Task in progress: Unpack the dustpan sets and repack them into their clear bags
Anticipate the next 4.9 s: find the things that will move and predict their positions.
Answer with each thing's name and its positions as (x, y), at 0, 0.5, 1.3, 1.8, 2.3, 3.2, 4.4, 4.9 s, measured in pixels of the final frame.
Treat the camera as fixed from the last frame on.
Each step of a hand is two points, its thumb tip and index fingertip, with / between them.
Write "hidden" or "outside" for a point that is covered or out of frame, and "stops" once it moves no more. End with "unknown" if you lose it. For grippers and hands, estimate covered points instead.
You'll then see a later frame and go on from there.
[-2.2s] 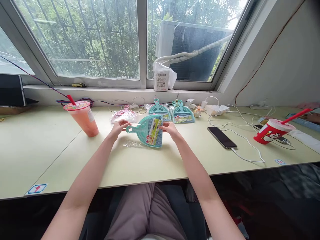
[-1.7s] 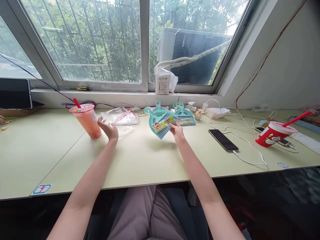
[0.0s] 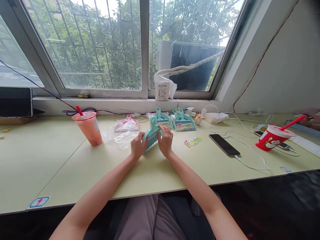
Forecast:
teal dustpan: (151, 135) (150, 137) (148, 143) (147, 145) (146, 144) (150, 150) (156, 149) (151, 135)
small teal brush: (153, 137) (152, 137) (176, 139) (171, 147) (170, 148) (156, 149) (156, 150) (152, 137)
yellow printed label card: (193, 142) (193, 142) (193, 142) (193, 142) (193, 142) (193, 142) (193, 142) (187, 144)
left hand: (147, 136)/(146, 136) (149, 136)/(149, 134) (138, 138)/(139, 136) (139, 140)/(139, 138) (137, 138)/(139, 138) (151, 141)/(148, 140) (154, 143)/(155, 143) (148, 137)/(146, 133)
right hand: (160, 131)/(159, 127) (156, 134)/(154, 132) (177, 127)/(175, 133) (175, 135)/(174, 138) (171, 139)/(169, 138) (158, 138)/(157, 137) (160, 134)/(159, 137) (191, 135)/(196, 131)

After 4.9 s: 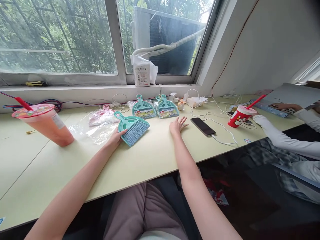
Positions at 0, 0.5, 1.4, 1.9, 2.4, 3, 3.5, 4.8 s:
yellow printed label card: (171, 131) (164, 134) (154, 136) (146, 135) (140, 139) (140, 133) (136, 134) (139, 134)
right hand: (173, 122)/(178, 117) (168, 124)/(167, 124) (158, 129)/(159, 126) (153, 129)/(152, 128) (143, 132)/(143, 132) (146, 125)/(146, 124) (142, 131)/(137, 126) (148, 127)/(148, 120)

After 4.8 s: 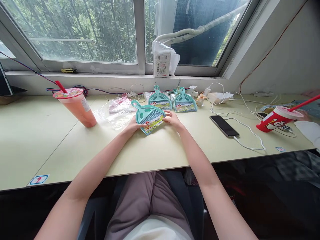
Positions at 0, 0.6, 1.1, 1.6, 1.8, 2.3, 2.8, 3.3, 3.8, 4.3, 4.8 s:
teal dustpan: (149, 117) (148, 118) (148, 118) (147, 114) (148, 113) (153, 112) (150, 116) (146, 118) (146, 115) (145, 111) (151, 105)
small teal brush: (150, 117) (149, 119) (149, 118) (148, 114) (149, 113) (154, 112) (151, 116) (147, 118) (147, 115) (146, 111) (151, 105)
yellow printed label card: (154, 124) (153, 123) (153, 122) (153, 118) (154, 116) (159, 113) (156, 116) (154, 117) (151, 117) (150, 114) (155, 112)
clear plastic bag: (117, 118) (117, 118) (117, 118) (117, 118) (117, 118) (117, 118) (109, 126) (117, 107) (131, 106) (138, 104) (148, 103)
right hand: (162, 118)/(164, 111) (162, 117)/(163, 113) (162, 114)/(164, 110) (153, 118)/(155, 115) (155, 118)/(157, 114) (161, 116)/(162, 113) (158, 118)/(160, 114) (156, 120)/(157, 115) (153, 118)/(155, 113) (153, 116)/(155, 112) (156, 114)/(160, 112)

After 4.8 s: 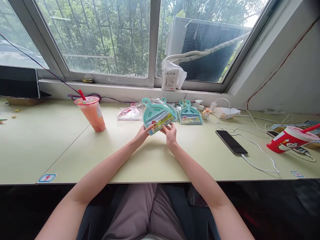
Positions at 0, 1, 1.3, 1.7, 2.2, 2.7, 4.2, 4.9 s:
teal dustpan: (158, 115) (157, 122) (155, 123) (153, 123) (158, 120) (161, 117) (155, 119) (156, 121)
small teal brush: (158, 116) (158, 122) (156, 124) (153, 124) (158, 120) (161, 119) (156, 121) (157, 121)
yellow printed label card: (162, 122) (161, 128) (159, 130) (163, 126) (161, 127) (164, 126) (158, 127) (159, 128)
clear plastic bag: (157, 114) (155, 120) (152, 122) (149, 123) (154, 121) (158, 120) (155, 123) (156, 124)
left hand: (154, 125)/(156, 122) (153, 127)/(149, 122) (151, 128)/(152, 129) (156, 133)/(158, 135) (147, 120)/(138, 114) (157, 127)/(158, 124) (153, 127)/(149, 123) (154, 128)/(150, 123)
right hand: (162, 124)/(166, 122) (162, 124)/(163, 125) (159, 126)/(160, 127) (159, 127)/(160, 128) (163, 124)/(164, 125) (167, 123)/(167, 124) (161, 126)/(162, 124) (160, 128)/(162, 126)

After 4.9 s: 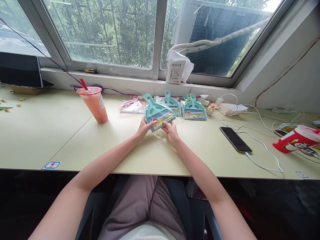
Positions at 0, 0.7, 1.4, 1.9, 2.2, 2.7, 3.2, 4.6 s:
teal dustpan: (159, 114) (159, 113) (152, 110) (153, 115) (153, 117) (157, 113) (162, 112) (157, 112)
small teal brush: (159, 115) (160, 115) (152, 111) (153, 116) (153, 118) (157, 115) (162, 113) (157, 113)
yellow printed label card: (162, 121) (162, 121) (155, 117) (154, 121) (155, 123) (158, 122) (162, 119) (156, 121)
clear plastic bag: (159, 116) (159, 115) (153, 112) (153, 117) (153, 118) (157, 115) (162, 114) (157, 114)
left hand: (157, 121)/(153, 116) (157, 122)/(151, 116) (149, 119)/(147, 113) (148, 123)/(149, 121) (149, 124)/(149, 121) (152, 123)/(153, 118) (154, 127)/(154, 112) (154, 120)/(147, 119)
right hand: (163, 122)/(165, 119) (163, 122)/(165, 120) (173, 117)/(172, 114) (167, 118)/(167, 119) (168, 119)/(166, 121) (169, 118)/(170, 114) (172, 119)/(173, 116) (161, 120)/(169, 117)

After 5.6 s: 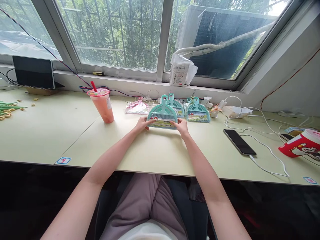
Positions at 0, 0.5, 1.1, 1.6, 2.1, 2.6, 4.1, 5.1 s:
teal dustpan: (162, 114) (160, 116) (136, 106) stops
small teal brush: (162, 115) (160, 118) (137, 107) (138, 105) stops
yellow printed label card: (162, 123) (160, 124) (138, 112) (137, 109) (143, 109) (136, 108) stops
clear plastic bag: (162, 116) (160, 118) (137, 108) (137, 106) stops
bagged teal dustpan set: (174, 107) (174, 107) (174, 107) (174, 107) (174, 107) (177, 106) (169, 113) (164, 111)
left hand: (156, 121)/(154, 121) (153, 121)/(151, 121) (130, 111)/(126, 112) (131, 107)/(125, 107) (142, 105)/(145, 101) (166, 108)/(161, 111) (154, 120)/(154, 112) (150, 115)/(149, 109)
right hand: (170, 121)/(173, 121) (170, 124)/(169, 121) (164, 126)/(162, 125) (163, 128)/(160, 128) (162, 128)/(159, 129) (161, 128)/(159, 129) (160, 126)/(159, 124) (167, 122)/(164, 122)

